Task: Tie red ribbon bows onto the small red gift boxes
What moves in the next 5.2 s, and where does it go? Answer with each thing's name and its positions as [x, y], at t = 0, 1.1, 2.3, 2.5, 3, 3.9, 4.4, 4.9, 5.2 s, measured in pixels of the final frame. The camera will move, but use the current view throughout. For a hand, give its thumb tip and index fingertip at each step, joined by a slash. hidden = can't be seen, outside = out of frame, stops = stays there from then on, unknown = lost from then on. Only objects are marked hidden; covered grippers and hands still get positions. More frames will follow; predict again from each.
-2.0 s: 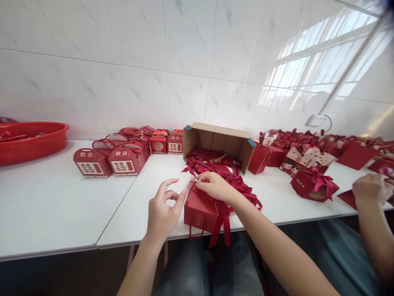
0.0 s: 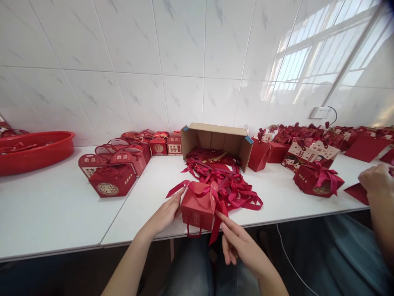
red satin ribbon: [201, 191] [199, 186] [200, 189] [200, 186] [199, 182] [201, 181] [209, 165] [195, 151] [201, 153]
left hand: [182, 195]/[186, 199] [163, 186]/[161, 192] [154, 182]/[153, 190] [153, 162]/[156, 170] [188, 127]/[191, 129] [208, 124]/[200, 120] [209, 137]/[201, 128] [196, 140]/[198, 137] [184, 151]/[183, 139]
right hand: [222, 222]/[215, 213] [247, 199]/[245, 208] [249, 193]/[248, 202] [255, 173]/[255, 178] [229, 132]/[227, 131] [214, 123]/[216, 126] [208, 129]/[204, 135] [209, 153]/[198, 151] [231, 151]/[224, 154]

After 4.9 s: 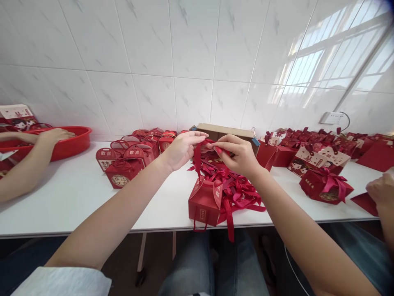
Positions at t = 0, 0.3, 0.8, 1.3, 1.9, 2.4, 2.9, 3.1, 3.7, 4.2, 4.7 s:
red satin ribbon: [205, 148] [210, 151] [204, 187] [207, 189] [207, 192] [208, 191] [214, 178] [212, 180] [209, 183] [206, 182] [207, 179]
left hand: [207, 138]/[209, 136] [195, 147]/[194, 137] [170, 184]/[170, 183] [204, 190]/[198, 181] [200, 190]/[184, 193] [200, 189]/[194, 181] [216, 182]/[211, 180] [214, 178]/[208, 180] [202, 183]/[191, 191] [198, 183]/[188, 188] [209, 175]/[211, 178]
right hand: [218, 150]/[208, 148] [238, 150]/[232, 152] [263, 189]/[262, 184] [217, 188]/[223, 192] [220, 192]/[230, 191] [229, 191]/[237, 203] [217, 183]/[212, 177] [212, 182]/[211, 177] [212, 184]/[211, 189] [210, 183]/[210, 187] [203, 186]/[210, 195]

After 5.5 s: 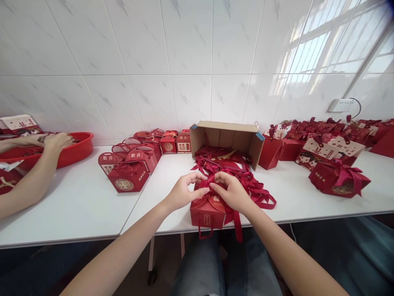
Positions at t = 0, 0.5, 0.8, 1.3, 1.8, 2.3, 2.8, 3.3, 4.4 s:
red satin ribbon: [210, 181] [207, 188] [207, 184] [209, 184] [209, 187] [210, 186] [208, 187] [207, 188] [205, 193]
left hand: [208, 189]/[206, 185] [205, 188]/[205, 187] [203, 186]/[206, 187] [205, 185]/[208, 185] [206, 185]/[205, 183] [210, 188]/[208, 181] [205, 186]/[203, 174] [203, 189]/[206, 185] [202, 189]/[200, 191]
right hand: [210, 184]/[213, 184] [209, 190]/[206, 189] [209, 189]/[208, 194] [208, 187]/[205, 190] [215, 186]/[212, 183] [211, 180]/[207, 176] [221, 190]/[205, 192] [223, 194]/[204, 196] [228, 197]/[206, 193]

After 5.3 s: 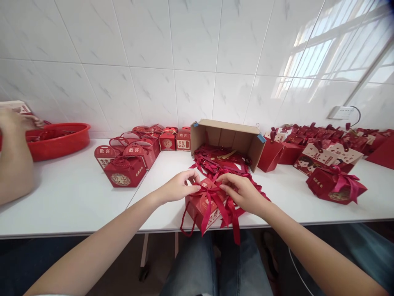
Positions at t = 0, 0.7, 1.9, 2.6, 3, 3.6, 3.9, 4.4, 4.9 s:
red gift box with rounded flaps: [204, 210] [206, 210] [200, 207] [205, 210] [203, 208] [207, 208] [206, 205] [237, 199] [300, 169]
red satin ribbon: [209, 189] [214, 190] [204, 191] [203, 190] [201, 189] [207, 192] [210, 190] [241, 189] [309, 162]
left hand: [203, 186]/[201, 187] [212, 192]/[208, 194] [208, 178]/[204, 180] [203, 178]/[201, 180] [200, 180]/[201, 182] [201, 180]/[198, 177] [183, 183]/[187, 184] [189, 196]/[188, 193] [190, 197]/[189, 194]
right hand: [222, 185]/[216, 184] [223, 184]/[223, 187] [200, 226]/[195, 211] [211, 192]/[203, 190] [212, 193]/[201, 193] [222, 187]/[215, 179] [235, 202]/[234, 188] [231, 220]/[271, 196] [276, 200]/[288, 194]

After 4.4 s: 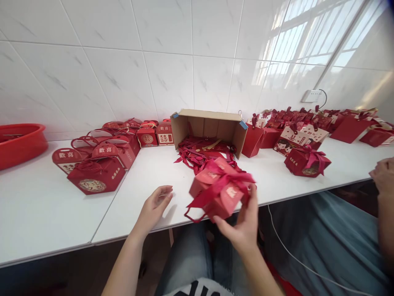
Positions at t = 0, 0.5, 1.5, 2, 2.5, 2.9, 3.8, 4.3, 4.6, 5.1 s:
red gift box with rounded flaps: [220, 191] [277, 154] stops
red satin ribbon: [224, 180] [284, 147] stops
red hexagonal gift box with red cord: [97, 177] [97, 177] [97, 177] [97, 177] [100, 176] [184, 192] [185, 190] [187, 190] [187, 189] [189, 195]
red satin ribbon: hidden hidden hidden [290, 213] [255, 208] [254, 212] [248, 212] [248, 212] [247, 212] [225, 213]
left hand: [172, 194]/[172, 191] [174, 195]/[173, 192] [175, 197]/[175, 194] [131, 179]/[100, 171] [113, 177]/[68, 170] [172, 203]/[174, 181] [180, 186]/[185, 185] [184, 177]/[192, 166] [189, 172]/[188, 166] [179, 187]/[194, 179]
right hand: [216, 213]/[252, 183] [258, 186]/[268, 178] [345, 144]/[345, 151] [288, 208]/[279, 209] [261, 195]/[256, 202] [260, 201]/[256, 213] [254, 201]/[252, 218] [253, 203]/[251, 218] [251, 202]/[248, 216] [221, 197]/[221, 216]

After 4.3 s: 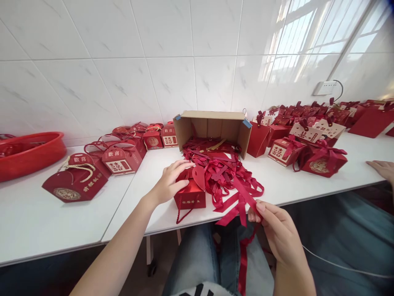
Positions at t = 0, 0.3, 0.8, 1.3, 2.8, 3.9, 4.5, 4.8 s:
red hexagonal gift box with red cord: [190, 190] [190, 190] [192, 195] [192, 203] [190, 203] [190, 202] [191, 206] [191, 207]
red satin ribbon: [252, 214] [251, 214] [228, 215] [225, 212] [222, 213] hidden [195, 198] [192, 194]
left hand: [187, 177]/[194, 166] [191, 173]/[191, 166] [181, 188]/[196, 179] [191, 190]/[200, 182] [192, 177]/[191, 184] [179, 183]/[177, 180] [173, 181]/[171, 174] [174, 179]/[173, 175]
right hand: [257, 204]/[255, 221] [255, 204]/[252, 219] [223, 198]/[224, 218] [220, 195]/[222, 214] [213, 187]/[218, 199] unknown

